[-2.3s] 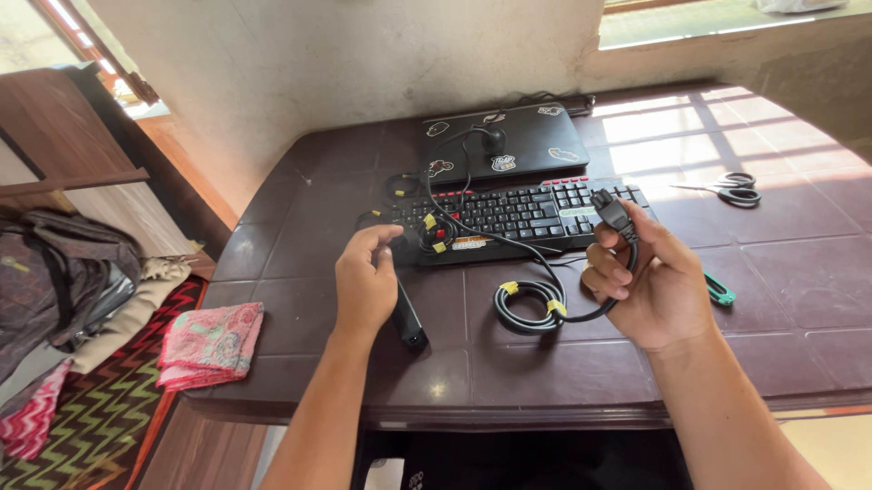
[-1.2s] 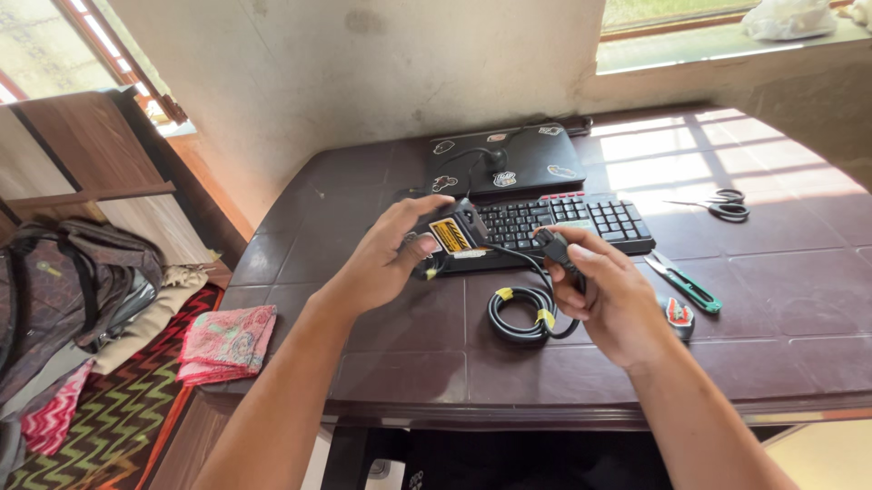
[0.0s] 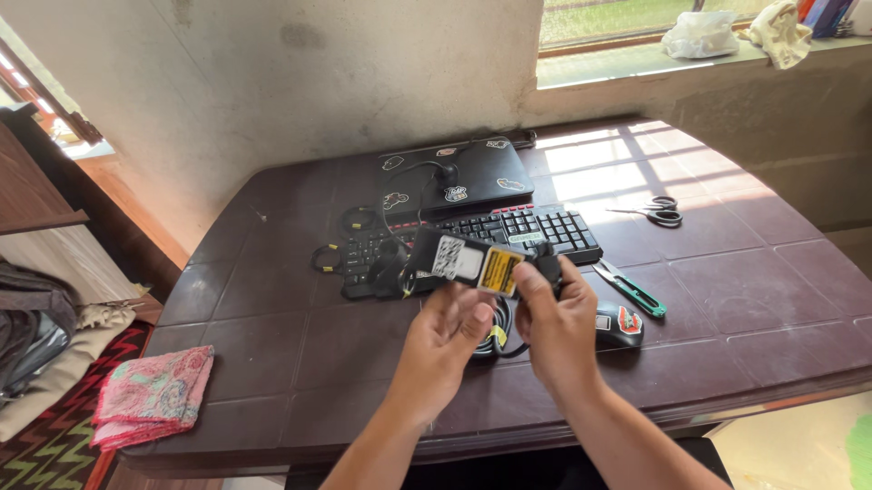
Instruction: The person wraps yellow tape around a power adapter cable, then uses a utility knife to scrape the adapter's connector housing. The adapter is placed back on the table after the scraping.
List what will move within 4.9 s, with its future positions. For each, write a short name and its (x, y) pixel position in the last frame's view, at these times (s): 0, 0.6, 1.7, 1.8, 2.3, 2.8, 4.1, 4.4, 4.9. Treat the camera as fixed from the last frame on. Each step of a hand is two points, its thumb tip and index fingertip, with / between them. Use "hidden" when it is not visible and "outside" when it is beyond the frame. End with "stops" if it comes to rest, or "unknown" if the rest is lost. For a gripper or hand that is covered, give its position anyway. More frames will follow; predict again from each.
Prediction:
black power adapter brick with stickers: (469, 263) (423, 261) (400, 260) (404, 259) (422, 265) (415, 265) (420, 265) (417, 261) (417, 259)
coiled black power cord with yellow tape: (501, 336) (479, 346) (490, 348) (492, 351) (494, 362) (484, 360) (503, 360) (507, 364) (508, 368)
left hand: (483, 309)/(484, 280) (429, 274)/(427, 251) (358, 263)/(408, 244) (364, 263)/(415, 249) (396, 272)/(428, 269) (382, 266)/(428, 254) (406, 276)/(423, 263) (418, 278)/(412, 252) (429, 280)/(410, 250)
right hand: (523, 269)/(522, 278) (508, 303)/(486, 298) (529, 292)/(506, 292) (519, 301)/(498, 297) (513, 299)/(492, 307) (519, 302)/(491, 301) (518, 302)/(503, 298) stops

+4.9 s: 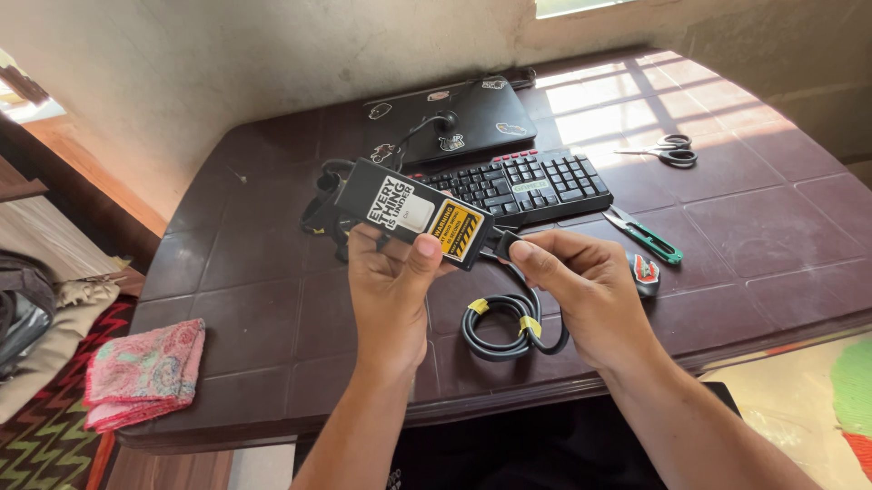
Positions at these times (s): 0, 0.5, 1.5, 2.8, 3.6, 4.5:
black power adapter brick with stickers: (413, 214) (412, 215) (413, 220) (416, 209) (423, 201) (462, 194)
coiled black power cord with yellow tape: (518, 327) (511, 327) (513, 322) (489, 339) (493, 334) (501, 337)
left hand: (429, 236)/(404, 204) (434, 231)/(407, 201) (443, 241)/(409, 198) (439, 179)/(434, 157) (446, 171)/(439, 153) (470, 152)/(489, 144)
right hand: (522, 252)/(508, 255) (516, 252)/(506, 251) (515, 258)/(504, 255) (488, 279)/(466, 298) (502, 262)/(478, 282) (513, 244)/(482, 238)

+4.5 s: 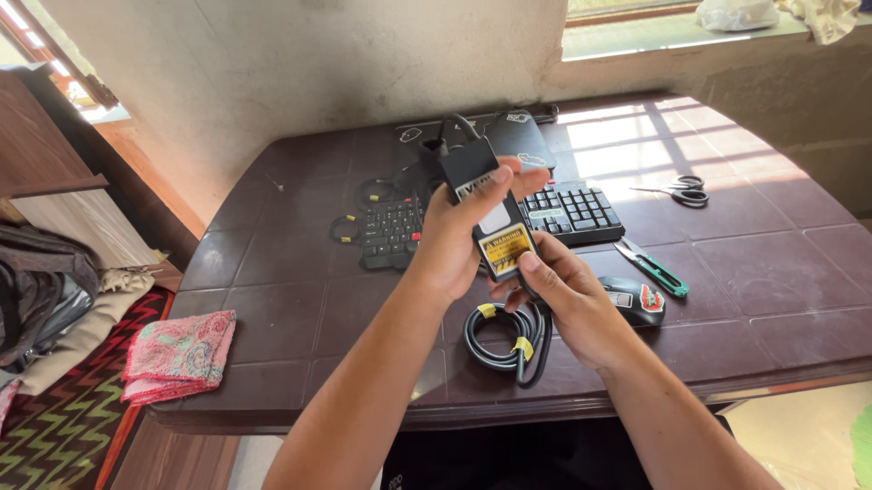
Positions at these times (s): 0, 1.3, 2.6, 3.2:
black power adapter brick with stickers: (486, 208) (482, 177) (510, 140) (506, 50)
coiled black power cord with yellow tape: (512, 340) (500, 337) (500, 320) (404, 233)
left hand: (497, 172)/(514, 167) (449, 262)/(452, 243) (493, 366)/(504, 298) (385, 214)/(392, 203)
right hand: (529, 256)/(501, 249) (494, 214)/(481, 200) (513, 163)/(498, 165) (503, 81)/(493, 76)

